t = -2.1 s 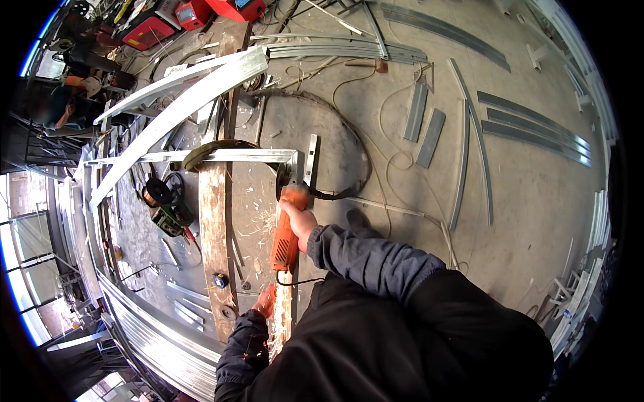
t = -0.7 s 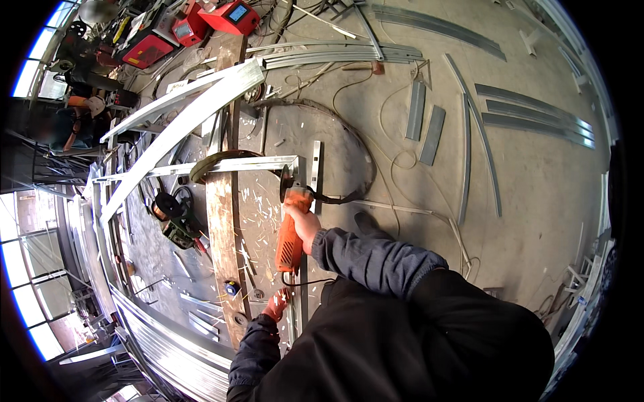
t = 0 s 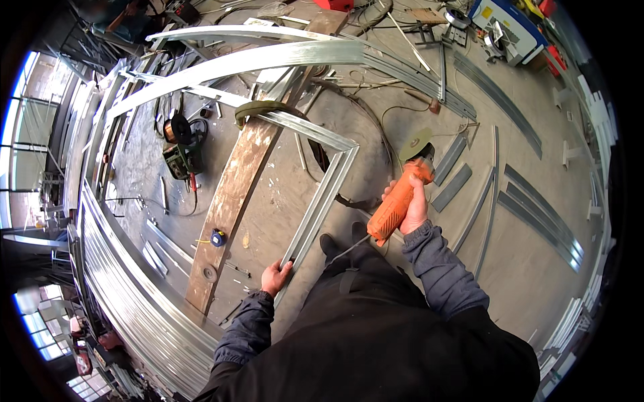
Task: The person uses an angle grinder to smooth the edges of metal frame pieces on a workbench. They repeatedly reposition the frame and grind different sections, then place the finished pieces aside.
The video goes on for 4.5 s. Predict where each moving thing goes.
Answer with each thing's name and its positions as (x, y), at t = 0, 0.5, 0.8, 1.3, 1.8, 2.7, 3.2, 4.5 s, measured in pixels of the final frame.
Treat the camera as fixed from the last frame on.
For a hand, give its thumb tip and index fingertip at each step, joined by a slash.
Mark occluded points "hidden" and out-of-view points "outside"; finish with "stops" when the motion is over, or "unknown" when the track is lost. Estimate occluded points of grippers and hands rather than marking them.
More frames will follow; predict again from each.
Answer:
orange angle grinder: (401, 195) (358, 187) (300, 196) (284, 218) (284, 218) (279, 233) (293, 218) (229, 290)
left hand: (291, 263)/(287, 262) (291, 260)/(285, 261) (293, 260)/(288, 262) (300, 259)/(292, 262) (297, 258)/(290, 263) (300, 266)/(288, 264) (307, 271)/(290, 259) (303, 260)/(295, 253)
right hand: (413, 176)/(398, 179) (363, 160)/(352, 168) (289, 177)/(290, 188) (269, 206)/(275, 206) (271, 206)/(276, 212) (265, 218)/(270, 228) (284, 203)/(286, 213) (213, 284)/(223, 289)

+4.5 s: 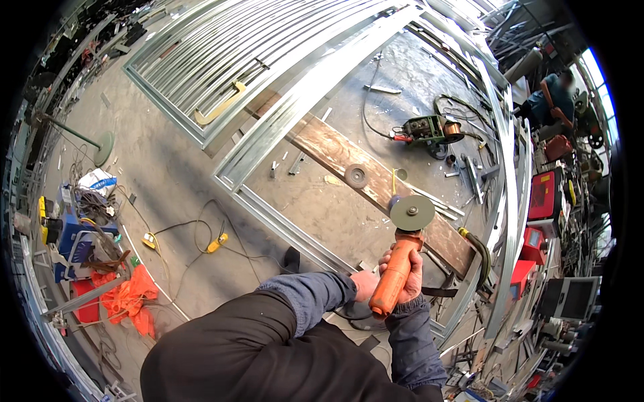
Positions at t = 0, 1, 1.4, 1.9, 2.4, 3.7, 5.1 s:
orange angle grinder: (399, 261) (349, 181) (345, 187) (351, 186) (363, 202) (379, 232) (247, 130)
rectangular galvanized metal frame: (338, 269) (328, 274) (325, 274) (327, 274) (320, 267) (332, 278) (333, 268)
left hand: (370, 299)/(376, 290) (365, 299)/(375, 293) (361, 305)/(375, 298) (369, 302)/(377, 297) (368, 298)/(375, 289) (343, 267)/(325, 267) (230, 159)/(230, 141)
right hand: (415, 250)/(393, 245) (350, 171)/(343, 176) (347, 175)/(338, 179) (354, 177)/(343, 178) (368, 192)/(355, 190) (384, 223)/(375, 220) (335, 277)/(349, 259)

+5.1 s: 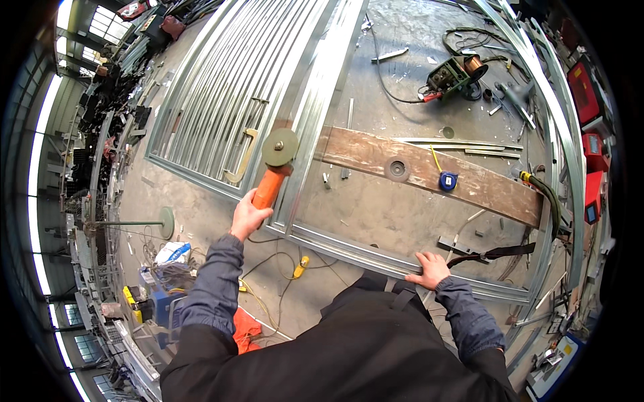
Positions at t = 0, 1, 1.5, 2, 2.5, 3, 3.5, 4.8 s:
orange angle grinder: (271, 179) (301, 136) stops
rectangular galvanized metal frame: (402, 268) (400, 269) (406, 268) (420, 274) (422, 273) (406, 270) (406, 267) (422, 261)
left hand: (269, 211)/(262, 193) (303, 158)/(293, 143) (375, 271)/(383, 251) (373, 269)/(380, 249) (373, 269)/(379, 250) (377, 277)/(379, 252) (390, 276)/(394, 256) (413, 265)/(400, 256)
right hand: (405, 278)/(416, 254) (423, 278)/(430, 271) (419, 277)/(427, 271) (480, 289)/(472, 274) (478, 289)/(464, 276) (473, 284)/(464, 271) (469, 267)/(471, 270) (473, 261)/(478, 268)

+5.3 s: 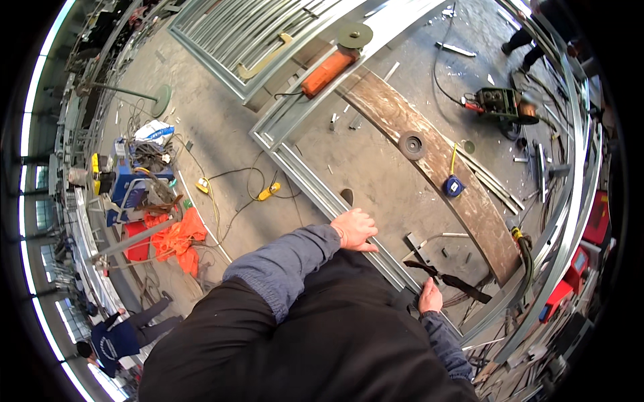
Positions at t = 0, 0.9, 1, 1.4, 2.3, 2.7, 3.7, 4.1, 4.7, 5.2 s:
orange angle grinder: (331, 67) (331, 67) (331, 67) (331, 67) (331, 67) (331, 67) (331, 67) (331, 67) (345, 69) (352, 71)
rectangular galvanized metal frame: (378, 256) (365, 241) (366, 241) (368, 241) (370, 247) (370, 251) (373, 245) (367, 236) (361, 234) (361, 234)
left hand: (375, 249)/(367, 234) (374, 254)/(369, 238) (373, 254)/(369, 238) (371, 254)/(371, 238) (349, 244)/(371, 238) (349, 245)/(366, 244) (358, 245)/(368, 242) (362, 244)/(373, 226) (277, 218)/(283, 204) (250, 221)/(254, 210)
right hand: (430, 278)/(425, 285) (411, 290)/(417, 279) (407, 294)/(414, 275) (409, 292)/(406, 263) (401, 293)/(397, 257) (404, 294)/(399, 261) (408, 298)/(405, 268) (395, 166)/(395, 158) (355, 50)/(366, 57) (347, 65)/(356, 72)

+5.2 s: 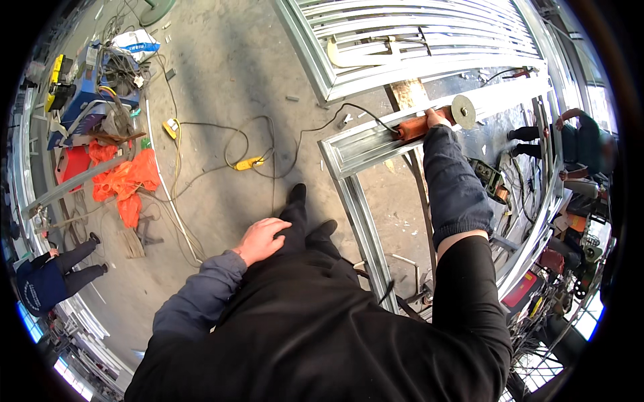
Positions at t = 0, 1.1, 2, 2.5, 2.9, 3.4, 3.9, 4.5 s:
orange angle grinder: (429, 123) (430, 266) (338, 234) (311, 207) (310, 201) (304, 197) (302, 193) (297, 182)
left hand: (283, 238)/(289, 224) (387, 290)/(393, 266) (318, 286)/(323, 239) (295, 250)/(295, 210) (296, 244)/(298, 204) (291, 241)/(298, 201) (294, 237)/(301, 201) (293, 231)/(300, 198)
right hand: (421, 107)/(420, 115) (442, 254)/(425, 223) (344, 214)/(338, 208) (320, 209)/(308, 196) (321, 204)/(304, 190) (318, 209)/(307, 186) (323, 205)/(311, 184) (315, 195)/(304, 178)

